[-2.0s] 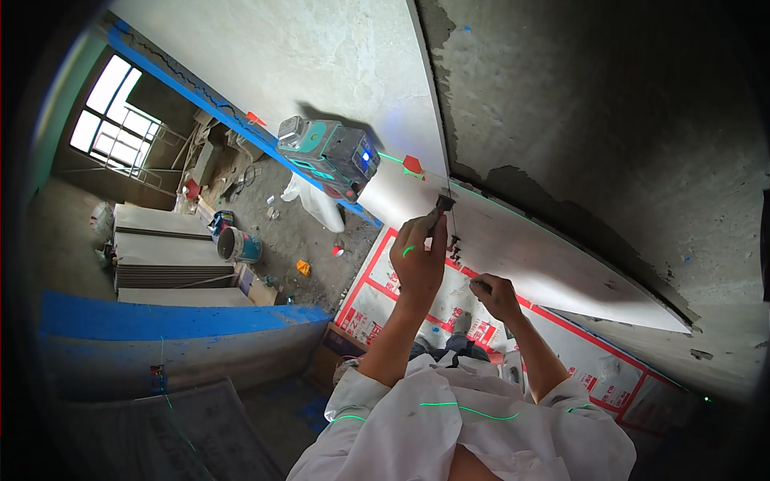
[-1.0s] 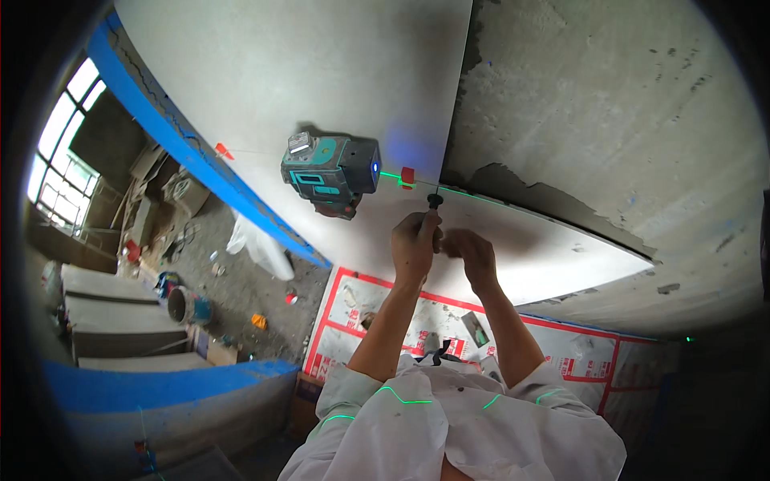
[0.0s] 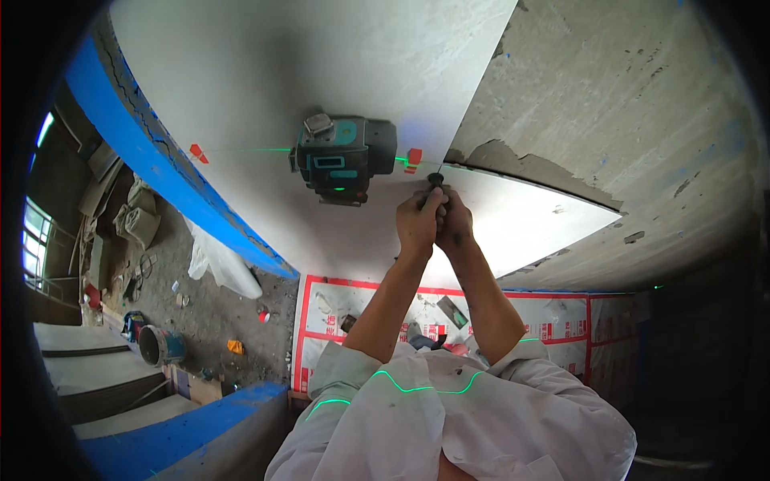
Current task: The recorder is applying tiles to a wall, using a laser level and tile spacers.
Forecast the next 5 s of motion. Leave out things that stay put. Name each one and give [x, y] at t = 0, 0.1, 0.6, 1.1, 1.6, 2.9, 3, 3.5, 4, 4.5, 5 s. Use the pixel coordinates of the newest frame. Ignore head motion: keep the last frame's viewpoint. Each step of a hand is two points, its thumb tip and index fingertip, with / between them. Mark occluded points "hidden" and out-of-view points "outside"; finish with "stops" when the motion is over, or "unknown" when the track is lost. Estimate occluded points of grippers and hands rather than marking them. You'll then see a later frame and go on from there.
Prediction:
left hand: [439, 190]/[445, 201] [440, 191]/[446, 203] [442, 191]/[450, 197] [442, 191]/[453, 197] [439, 191]/[453, 197] [421, 182]/[444, 192] [422, 180]/[449, 191] [420, 183]/[436, 189] [424, 182]/[431, 190] [423, 204]/[422, 211] [415, 217]/[418, 231]
right hand: [447, 186]/[437, 193] [450, 186]/[439, 195] [455, 172]/[450, 176] [445, 172]/[451, 171] [447, 171]/[448, 181] [439, 195]/[429, 213] [431, 197]/[422, 213] [426, 198]/[427, 215] [424, 199]/[419, 206] [435, 234]/[440, 245] [439, 307]/[448, 310]

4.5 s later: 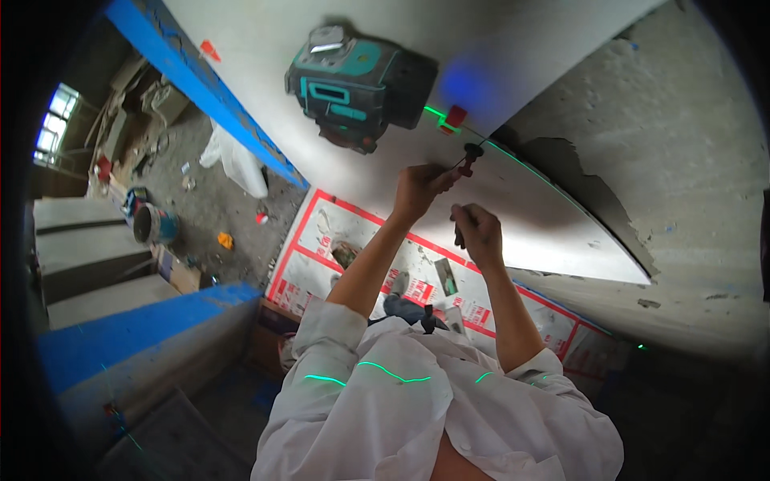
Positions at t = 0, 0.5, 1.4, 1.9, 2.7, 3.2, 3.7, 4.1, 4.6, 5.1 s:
black and red screw tile leveler: [458, 233] hidden hidden hidden [398, 283] [406, 295] [342, 246] [311, 236] [232, 187] hidden
left hand: [452, 172]/[448, 178] [438, 181]/[436, 196] [374, 303]/[378, 305] [358, 284]/[366, 283] [357, 309]/[361, 311] [350, 309]/[355, 307] [311, 346]/[315, 346] [274, 312]/[279, 315] [191, 244]/[195, 246] [187, 240]/[182, 245]
right hand: [451, 212]/[452, 226] [427, 282]/[435, 288] [384, 279]/[390, 276] [355, 289]/[358, 281] [392, 290]/[396, 285] [396, 290]/[400, 292] [336, 249]/[339, 249] [302, 237]/[312, 240] [226, 185]/[231, 187] [217, 174]/[224, 175]

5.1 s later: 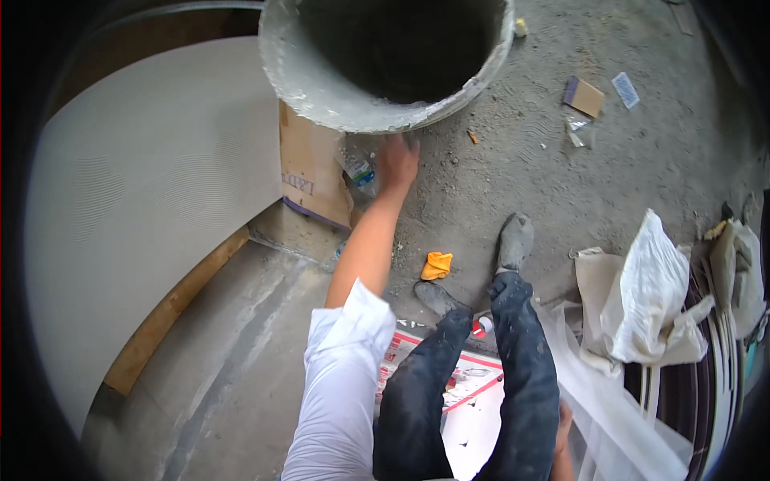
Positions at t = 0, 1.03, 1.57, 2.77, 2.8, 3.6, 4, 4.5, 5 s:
left hand: [417, 147]/[397, 125] outside outside outside outside outside outside outside outside
right hand: [551, 397]/[547, 397] outside outside outside outside outside outside outside outside

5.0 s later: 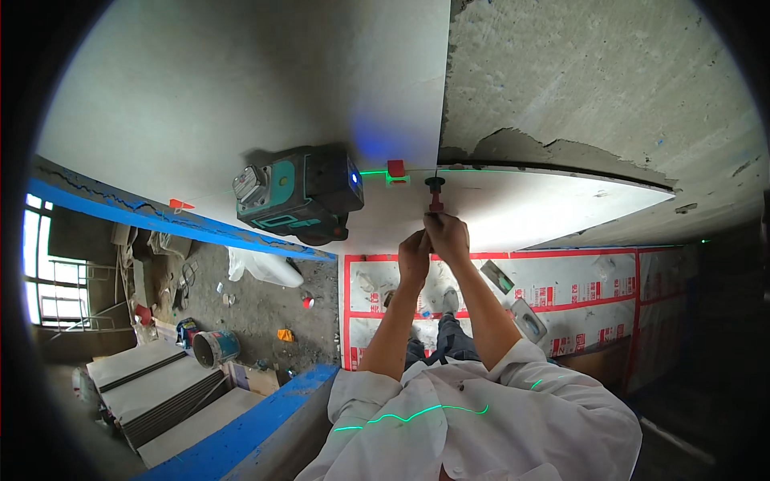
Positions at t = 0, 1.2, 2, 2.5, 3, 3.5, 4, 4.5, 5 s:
black and red screw tile leveler: hidden [434, 217] [428, 222] [430, 221] [436, 218] [431, 220] [422, 227] [432, 219] [432, 219]
left hand: [429, 233]/[433, 237] [429, 231]/[434, 237] [426, 230]/[432, 234] [425, 227]/[435, 233] [431, 233]/[439, 231] [427, 218]/[433, 221] [423, 218]/[423, 222] [412, 265]/[417, 265] [373, 328]/[376, 330]
right hand: [425, 219]/[427, 224] [431, 214]/[425, 224] [437, 216]/[422, 223] [435, 219]/[424, 222] [426, 220]/[438, 222] [428, 227]/[429, 223] [421, 228]/[421, 229] [463, 203]/[462, 182] [499, 195]/[501, 163]

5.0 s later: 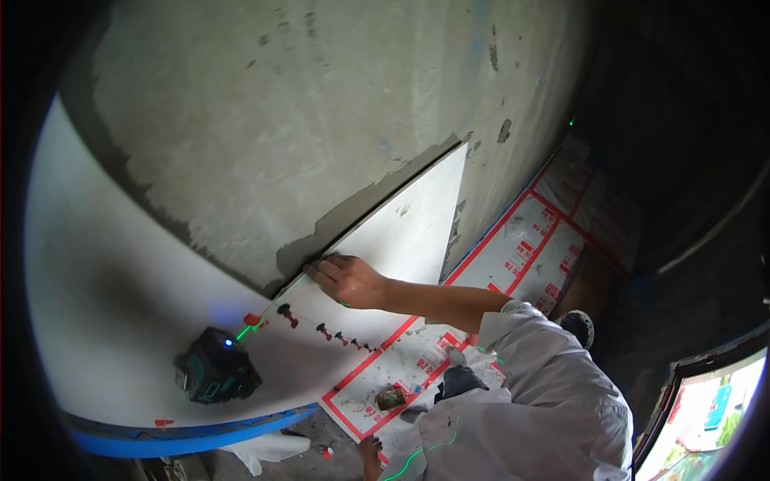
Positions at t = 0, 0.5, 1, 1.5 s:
left hand: [372, 431]/[377, 431] [397, 420]/[399, 420] [410, 405]/[408, 408] [429, 395]/[430, 398]
right hand: [332, 281]/[313, 263] [458, 177]/[450, 162] [524, 269]/[527, 268] [491, 308]/[490, 308]

